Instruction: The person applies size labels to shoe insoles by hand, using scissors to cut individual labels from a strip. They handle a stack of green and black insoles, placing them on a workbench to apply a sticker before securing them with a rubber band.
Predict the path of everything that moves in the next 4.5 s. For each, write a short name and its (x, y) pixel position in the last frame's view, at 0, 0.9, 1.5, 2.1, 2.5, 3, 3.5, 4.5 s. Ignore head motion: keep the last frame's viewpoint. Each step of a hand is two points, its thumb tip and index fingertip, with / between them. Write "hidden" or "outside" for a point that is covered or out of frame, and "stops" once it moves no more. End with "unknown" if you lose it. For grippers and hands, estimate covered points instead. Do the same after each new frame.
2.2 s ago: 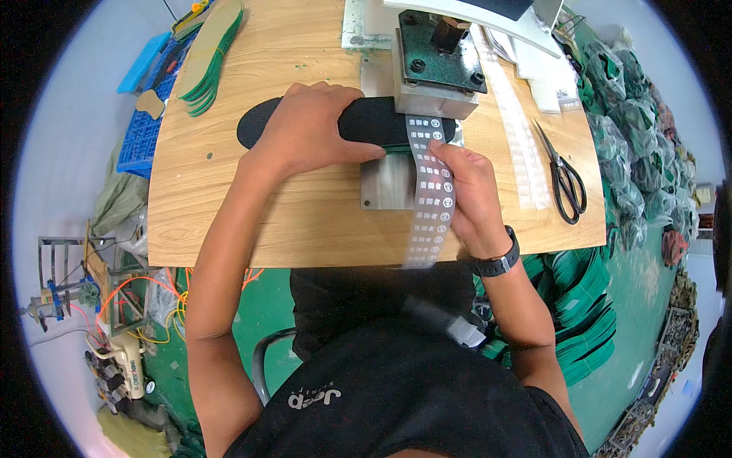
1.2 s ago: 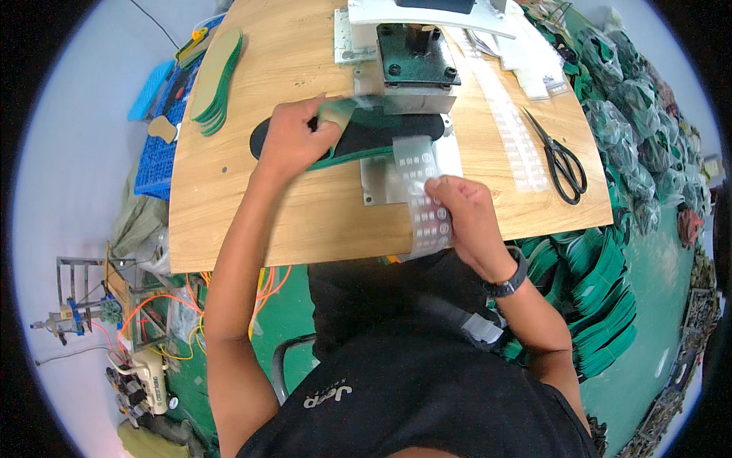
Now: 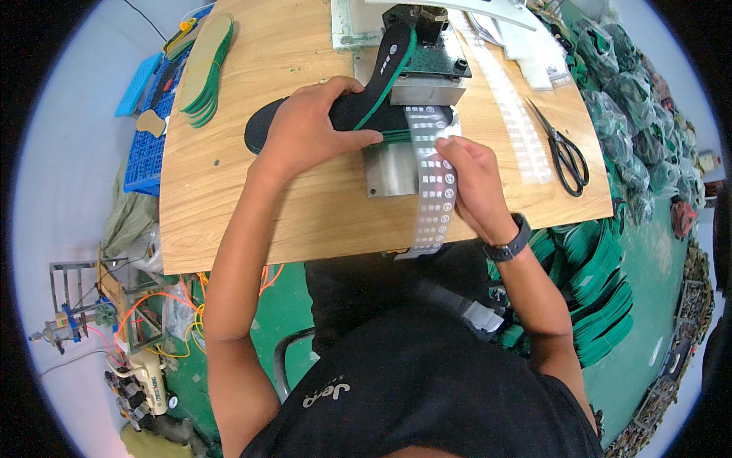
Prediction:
stack of green and black insoles: (347, 114) (340, 116) (345, 115) (338, 115) (337, 117) (337, 118) (337, 113) (331, 114)
left hand: (370, 133)/(355, 91) (319, 95)/(319, 85) (361, 135)/(349, 96) (312, 98)/(311, 98) (315, 98)/(314, 102) (322, 103)/(319, 107) (362, 135)/(345, 104) (329, 114)/(322, 110)
right hand: (444, 139)/(435, 152) (431, 135)/(427, 150) (457, 134)/(443, 147) (435, 130)/(430, 148) (429, 133)/(423, 148) (429, 132)/(425, 149) (454, 129)/(443, 143) (426, 137)/(423, 159)

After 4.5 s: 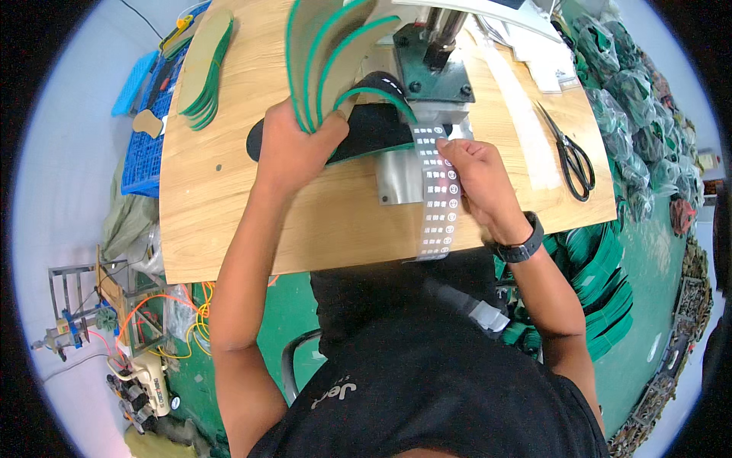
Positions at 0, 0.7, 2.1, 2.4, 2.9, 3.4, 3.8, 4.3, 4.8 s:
stack of green and black insoles: (343, 114) (348, 108) (345, 105) (334, 108) (340, 112) (345, 113) (322, 115) (332, 113) (357, 112)
translucent strip of labels: (438, 189) (453, 194) (433, 203) (428, 185) (434, 200) (454, 199) (430, 193) (432, 199) (450, 201)
left hand: (342, 115)/(333, 110) (353, 115)/(344, 103) (330, 104)/(329, 93) (315, 103)/(313, 99) (342, 117)/(329, 102) (357, 135)/(347, 107) (309, 108)/(304, 100) (332, 112)/(319, 96) (360, 144)/(349, 75)
right hand: (440, 139)/(436, 162) (468, 133)/(457, 145) (444, 136)/(438, 149) (433, 135)/(431, 154) (432, 133)/(432, 155) (475, 137)/(468, 151) (433, 133)/(438, 156) (432, 136)/(434, 158) (475, 147)/(468, 165)

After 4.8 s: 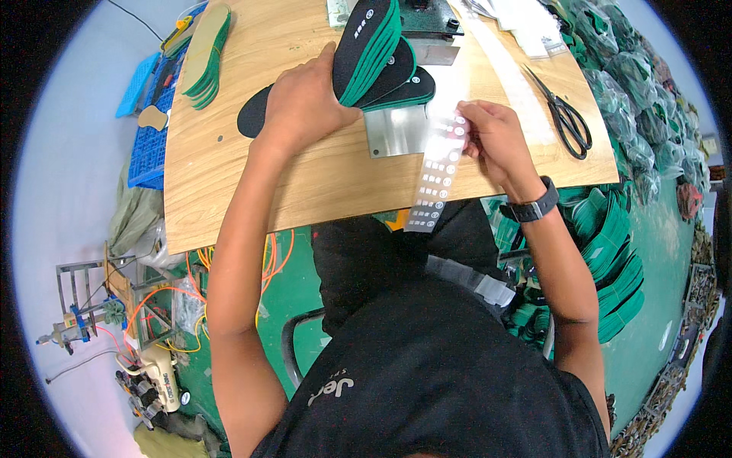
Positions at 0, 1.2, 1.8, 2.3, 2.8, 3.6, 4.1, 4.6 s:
stack of green and black insoles: (347, 80) (315, 85) (339, 81) (322, 84) (310, 81) (318, 80) (319, 88) (321, 113)
translucent strip of labels: (441, 158) (427, 163) (442, 153) (428, 146) (426, 148) (429, 154) (423, 147) (511, 115)
left hand: (351, 109)/(337, 48) (314, 77)/(304, 69) (347, 114)/(325, 47) (314, 88)/(305, 64) (293, 72)/(286, 62) (311, 77)/(300, 63) (313, 109)/(290, 75) (297, 139)/(290, 80)
right hand: (461, 104)/(456, 122) (422, 103)/(427, 125) (462, 98)/(456, 111) (428, 96)/(432, 119) (421, 98)/(430, 120) (424, 93)/(432, 117) (427, 110)/(424, 119) (474, 110)/(481, 82)

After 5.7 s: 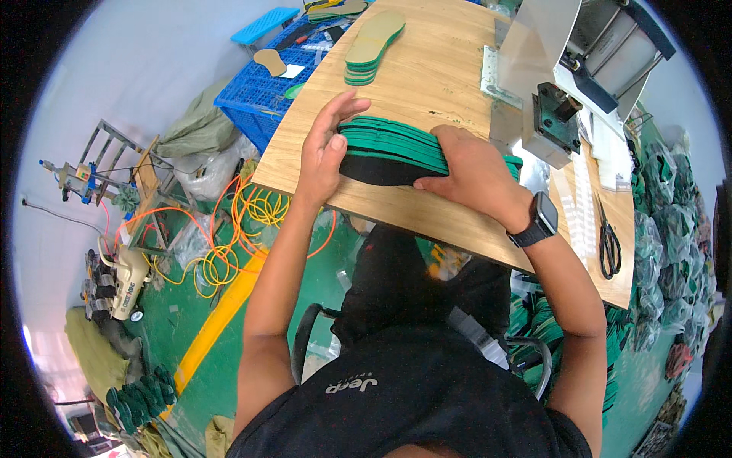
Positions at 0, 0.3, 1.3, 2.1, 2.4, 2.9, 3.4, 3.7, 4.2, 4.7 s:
stack of green and black insoles: (417, 152) (429, 169) (638, 226) (622, 243) stops
stack of green and black insoles: (373, 47) (373, 47) (343, 81) (402, 129) (453, 160) (458, 149) (479, 182) (428, 106) (480, 175) (485, 208)
yellow rubber band: hidden hidden (350, 74) (412, 130) (470, 161) (471, 254) (446, 289) (485, 239) (526, 176) (561, 217)
left hand: (346, 134)/(354, 91) (336, 124)/(369, 113) (303, 79)/(316, 83) (403, 106)/(399, 101) (432, 111)/(459, 111) (435, 131)/(454, 130) (482, 115)/(498, 107) (386, 68)/(399, 46) (431, 194)/(461, 130) (427, 209)/(451, 154)
right hand: (424, 181)/(442, 146) (414, 197)/(436, 157) (648, 229)/(653, 228) (433, 141)/(437, 127) (476, 179)/(490, 165) (464, 302)/(459, 276) (470, 312)/(425, 294) (577, 231)/(562, 188) (489, 212)/(503, 180) (522, 244)/(527, 209)

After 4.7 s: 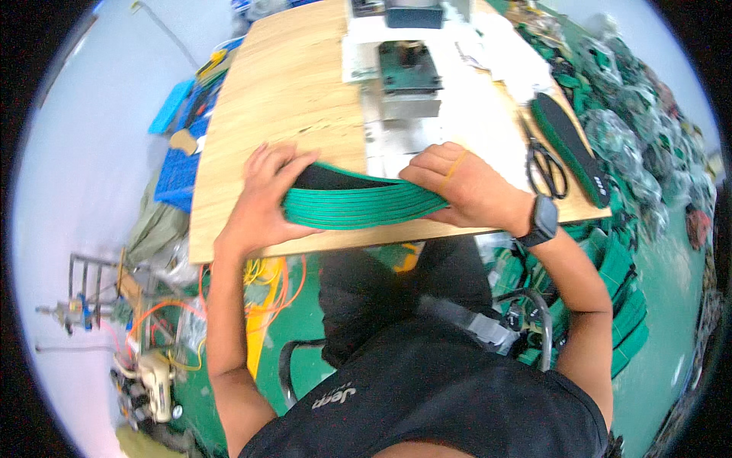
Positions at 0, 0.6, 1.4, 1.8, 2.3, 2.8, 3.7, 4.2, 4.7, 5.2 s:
stack of green and black insoles: (364, 199) (361, 172) (405, 152) (395, 154) (382, 156) (365, 210) (362, 176) (363, 162) (362, 158) (356, 139)
yellow rubber band: (456, 164) hidden hidden hidden hidden hidden hidden hidden (468, 146) (455, 122)
left hand: (317, 226)/(309, 168) (304, 196)/(278, 148) (322, 201)/(292, 147) (329, 198)/(304, 146) (317, 201)/(296, 157) (305, 246)/(287, 198) (300, 181)/(287, 152) (280, 144)/(298, 136) (309, 195)/(278, 128) (312, 174)/(284, 111)
right hand: (428, 212)/(408, 178) (414, 204)/(424, 161) (385, 195)/(405, 143) (380, 188)/(402, 145) (378, 190)/(401, 152) (415, 226)/(436, 163) (436, 168)/(443, 148) (440, 143)/(437, 130) (435, 177)/(442, 133) (421, 144)/(430, 118)

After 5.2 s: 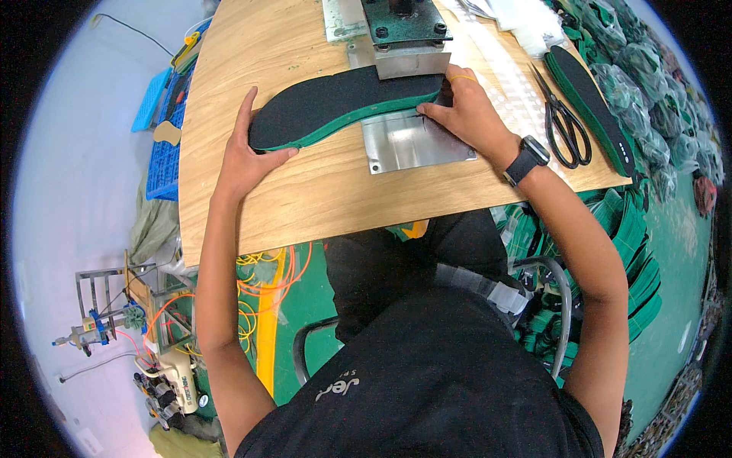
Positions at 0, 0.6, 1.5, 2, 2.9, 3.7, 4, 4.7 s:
translucent strip of labels: (509, 114) (503, 92) (461, 170) (452, 188) (437, 218) (442, 221) (433, 188) (429, 144)
black scissors: (563, 123) (563, 123) (573, 125) (525, 256) (545, 259) (560, 123) stops
yellow rubber band: (462, 78) (540, 107) hidden hidden hidden (495, 212) (473, 157) hidden
left hand: (299, 152)/(257, 86) (396, 159)/(400, 148) (466, 161)/(470, 161) (455, 182)/(460, 185) (454, 198)/(452, 201) (435, 204)/(449, 190) (363, 128)/(348, 89) (360, 122)/(343, 74)
right hand: (423, 105)/(431, 74) (509, 115)/(514, 113) (575, 130)/(581, 112) (544, 308)/(502, 232) (536, 290)/(527, 243) (455, 229)/(456, 219) (435, 159)/(432, 178) (429, 108)/(425, 117)

